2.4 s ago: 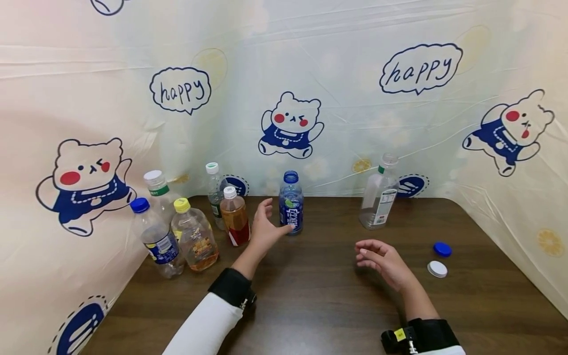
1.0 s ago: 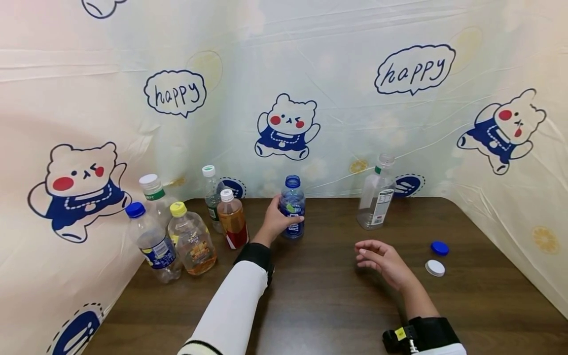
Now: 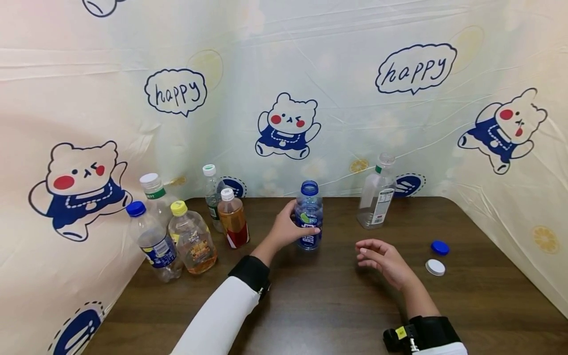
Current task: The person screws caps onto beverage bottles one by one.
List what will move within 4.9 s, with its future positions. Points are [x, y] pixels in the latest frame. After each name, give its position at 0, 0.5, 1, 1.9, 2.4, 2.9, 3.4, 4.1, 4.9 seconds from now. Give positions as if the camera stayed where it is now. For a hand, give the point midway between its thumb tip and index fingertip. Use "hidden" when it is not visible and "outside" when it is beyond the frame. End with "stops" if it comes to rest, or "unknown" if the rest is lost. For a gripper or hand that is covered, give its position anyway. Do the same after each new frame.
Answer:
blue-labelled plastic bottle: [309, 218] [320, 227] [319, 235] [323, 237] stops
blue bottle cap: [440, 248] [440, 248] [440, 248] [440, 248] [430, 242] [419, 236] [408, 231] [365, 208] [333, 198]
left hand: [309, 214] [321, 224] [320, 231] [326, 235] stops
right hand: [359, 249] [360, 249] [365, 246] [437, 235] unknown

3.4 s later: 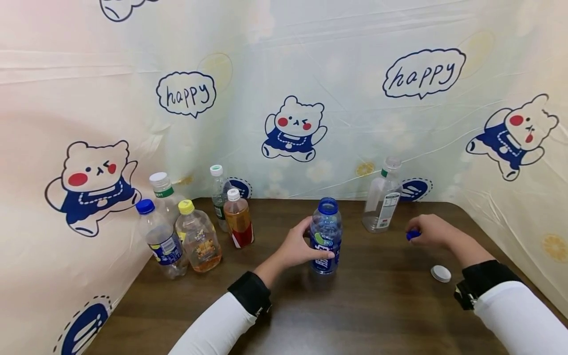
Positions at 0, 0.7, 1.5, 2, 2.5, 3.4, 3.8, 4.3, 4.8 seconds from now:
blue bottle cap: [414, 235] [369, 210] [338, 200] [331, 205] stops
right hand: [409, 240] [363, 218] [330, 206] [324, 211] stops

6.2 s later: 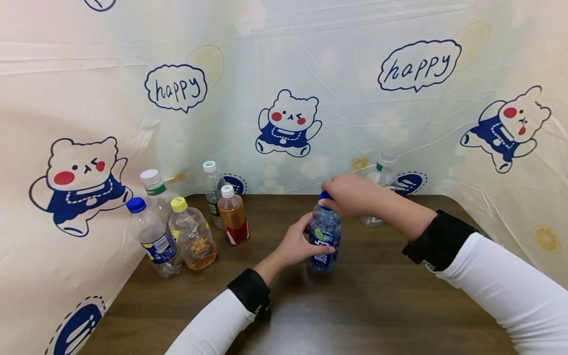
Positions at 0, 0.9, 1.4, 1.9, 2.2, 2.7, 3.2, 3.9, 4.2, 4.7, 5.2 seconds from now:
blue-labelled plastic bottle: [325, 235] [318, 235] [313, 233] [308, 234] [307, 234] [287, 224] [275, 212] [264, 201] [261, 199] stops
blue bottle cap: [326, 197] [323, 200] [317, 201] [310, 202] [307, 202] [286, 193] [273, 181] [261, 174] [258, 171] stops
left hand: [326, 230] [320, 231] [314, 231] [309, 232] [306, 231] [286, 221] [273, 207] [262, 198] [258, 197] [256, 196] [264, 201]
right hand: [323, 202] [334, 199] [347, 212] [350, 232] [352, 237] [354, 242] [354, 244] [354, 246] stops

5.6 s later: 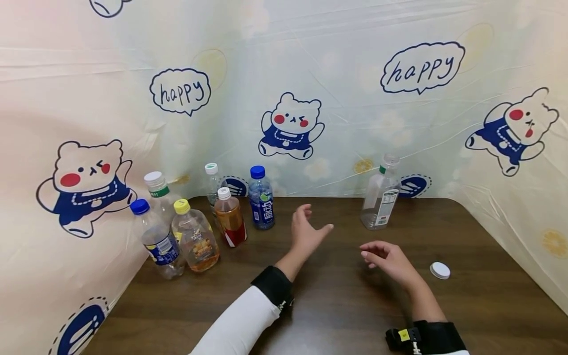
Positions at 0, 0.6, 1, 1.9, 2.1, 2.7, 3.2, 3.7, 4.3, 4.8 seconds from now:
clear square bottle with white and green label: [381, 195] [381, 195] [382, 194] [374, 200] [367, 203] [351, 209] [329, 220] [317, 231] [311, 233] [310, 233]
left hand: [319, 215] [374, 193] [379, 186] [371, 191] [364, 192] [345, 199] [322, 211] [307, 222] [302, 224] [303, 224]
right hand: [362, 252] [369, 255] [372, 254] [371, 256] [370, 257] [365, 256] [365, 255] [366, 257] [402, 257] [431, 265]

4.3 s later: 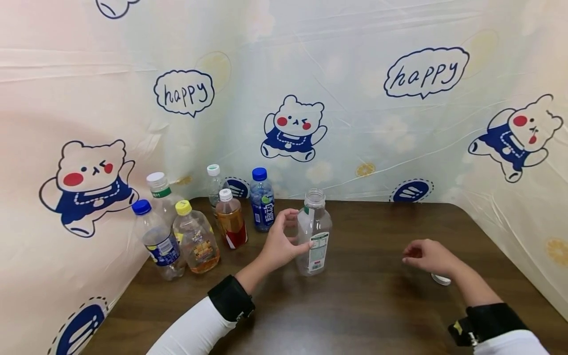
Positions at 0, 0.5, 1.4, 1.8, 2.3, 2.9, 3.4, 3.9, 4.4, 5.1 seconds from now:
clear square bottle with white and green label: [313, 236] [312, 236] [313, 237] [316, 240] [320, 243] [324, 245] stops
white bottle cap: [441, 279] [442, 278] [421, 263] [388, 225] [347, 196] [328, 199] [330, 200] stops
left hand: [304, 227] [305, 227] [306, 229] [309, 232] [312, 234] [317, 236] stops
right hand: [404, 262] [433, 271] [418, 265] [383, 229] [341, 204] [322, 207] [321, 201] [320, 194] [323, 201] [325, 203]

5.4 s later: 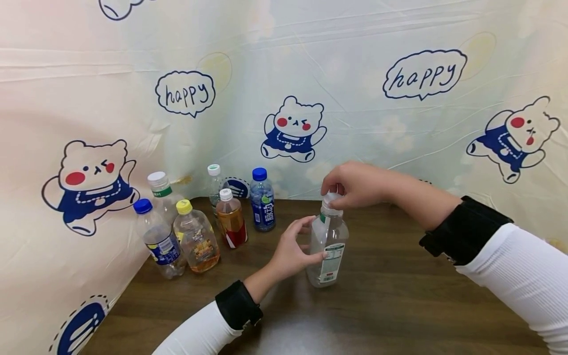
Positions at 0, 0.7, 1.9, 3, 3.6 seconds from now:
clear square bottle with white and green label: [328, 247] [331, 247] [324, 243] [309, 246] [265, 231]
white bottle cap: [333, 200] [335, 199] [328, 197] [310, 200] [261, 190]
left hand: [321, 235] [323, 234] [316, 230] [300, 234] [258, 224]
right hand: [326, 202] [326, 195] [363, 208] [371, 251] [374, 253]

